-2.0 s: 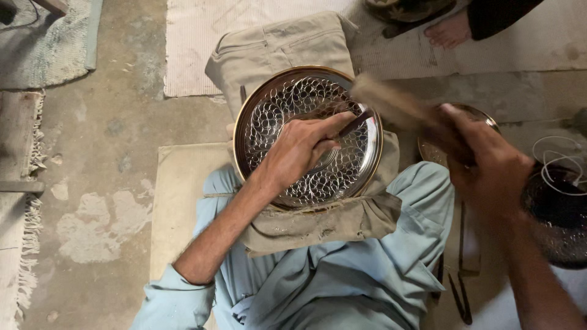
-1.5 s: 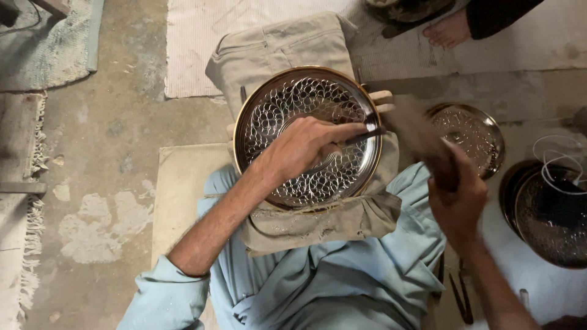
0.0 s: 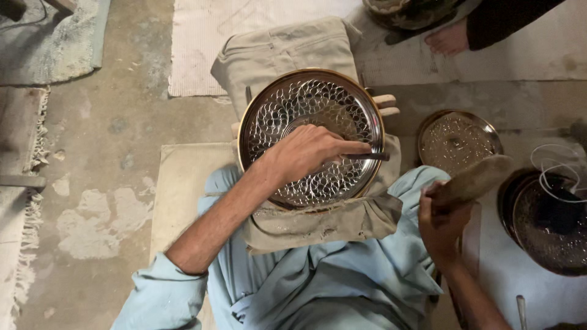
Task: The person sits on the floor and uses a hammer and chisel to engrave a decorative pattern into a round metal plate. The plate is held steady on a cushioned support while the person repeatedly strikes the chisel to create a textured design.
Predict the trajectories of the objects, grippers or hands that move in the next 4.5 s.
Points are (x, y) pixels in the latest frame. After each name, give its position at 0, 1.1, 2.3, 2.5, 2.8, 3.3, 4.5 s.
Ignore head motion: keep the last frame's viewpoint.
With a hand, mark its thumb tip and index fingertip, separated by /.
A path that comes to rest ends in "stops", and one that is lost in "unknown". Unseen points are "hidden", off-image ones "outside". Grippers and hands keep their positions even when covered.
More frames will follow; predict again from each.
wooden mallet stick: (466, 185) (416, 138) (423, 147) (463, 132) (411, 151) (417, 155) (432, 89)
dark metal chisel: (361, 156) (352, 137) (346, 138) (349, 141) (346, 144) (350, 147) (315, 124)
left hand: (339, 156)/(371, 142) (336, 151)/(354, 122) (331, 154)/(349, 122) (329, 156)/(351, 127) (326, 156)/(352, 128) (324, 155)/(351, 132) (310, 142)/(314, 106)
right hand: (428, 192)/(442, 184) (448, 178)/(453, 142) (435, 175)/(441, 144) (431, 170)/(447, 151) (437, 181)/(440, 154) (438, 184)/(443, 158) (412, 169)/(429, 152)

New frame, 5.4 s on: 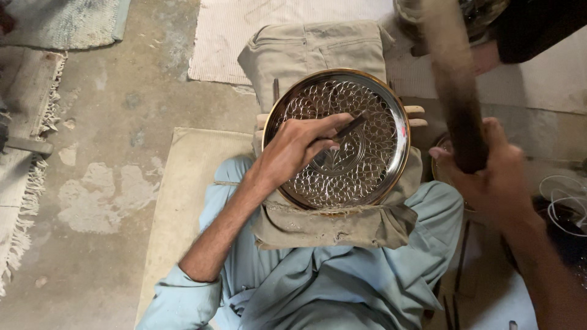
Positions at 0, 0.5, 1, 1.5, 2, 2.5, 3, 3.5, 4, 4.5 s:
wooden mallet stick: (456, 87) (468, 92) (463, 92) (428, 119) (467, 86) (437, 88) (423, 91) (397, 111) (414, 90) (446, 96)
dark metal chisel: (346, 130) (346, 133) (345, 134) (347, 129) (346, 132) (347, 131) (347, 132) (336, 132) (304, 118) (329, 107)
left hand: (336, 146)/(350, 113) (336, 147)/(351, 114) (336, 148)/(350, 116) (337, 145)/(348, 111) (339, 148)/(348, 114) (338, 146)/(350, 113) (338, 149)/(350, 116) (329, 146)/(336, 116) (314, 125)/(309, 103) (326, 128)/(322, 96)
right hand: (437, 155)/(462, 133) (435, 156)/(459, 136) (437, 150)/(463, 136) (436, 164)/(460, 138) (461, 152)/(486, 101) (446, 140)/(469, 97) (438, 146)/(453, 107) (438, 155)/(441, 118) (412, 150)/(427, 121) (438, 157)/(455, 122)

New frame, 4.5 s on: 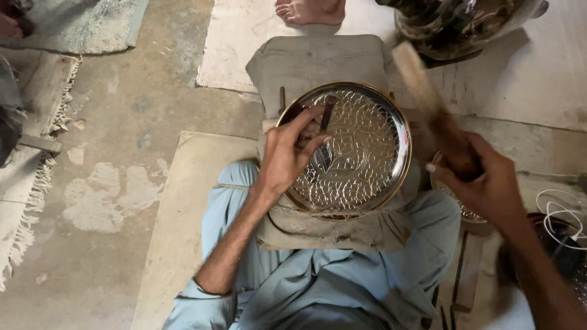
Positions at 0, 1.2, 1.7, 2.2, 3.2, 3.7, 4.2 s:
wooden mallet stick: (437, 112) (423, 93) (411, 80) (409, 73) (381, 69) (409, 92) (408, 94)
dark metal chisel: (326, 119) (331, 115) (315, 118) (314, 119) (302, 126) (316, 125) (313, 128)
left hand: (323, 139)/(319, 109) (323, 133)/(328, 103) (316, 133)/(309, 105) (317, 135)/(308, 108) (313, 136)/(295, 112) (315, 139)/(311, 110) (315, 140)/(307, 114)
right hand: (430, 170)/(446, 136) (449, 124)/(438, 76) (441, 94)/(422, 60) (448, 97)/(425, 52) (416, 89)/(400, 42) (451, 103)/(420, 63) (430, 106)/(411, 70)

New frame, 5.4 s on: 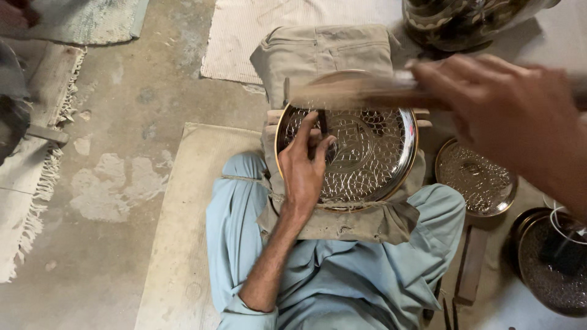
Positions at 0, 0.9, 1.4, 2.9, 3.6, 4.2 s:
wooden mallet stick: (417, 92) (420, 85) (410, 91) (406, 98) (463, 111) (393, 274)
dark metal chisel: (323, 126) (329, 127) (321, 132) (323, 137) (264, 147) (261, 160)
left hand: (326, 140)/(317, 113) (324, 143)/(325, 115) (327, 144)/(314, 119) (326, 149)/(316, 125) (281, 147)/(271, 149) (276, 150)/(274, 146)
right hand: (436, 103)/(423, 69) (455, 103)/(435, 59) (434, 103)/(419, 64) (436, 112)/(415, 78) (477, 167)/(490, 131) (435, 219)/(432, 207)

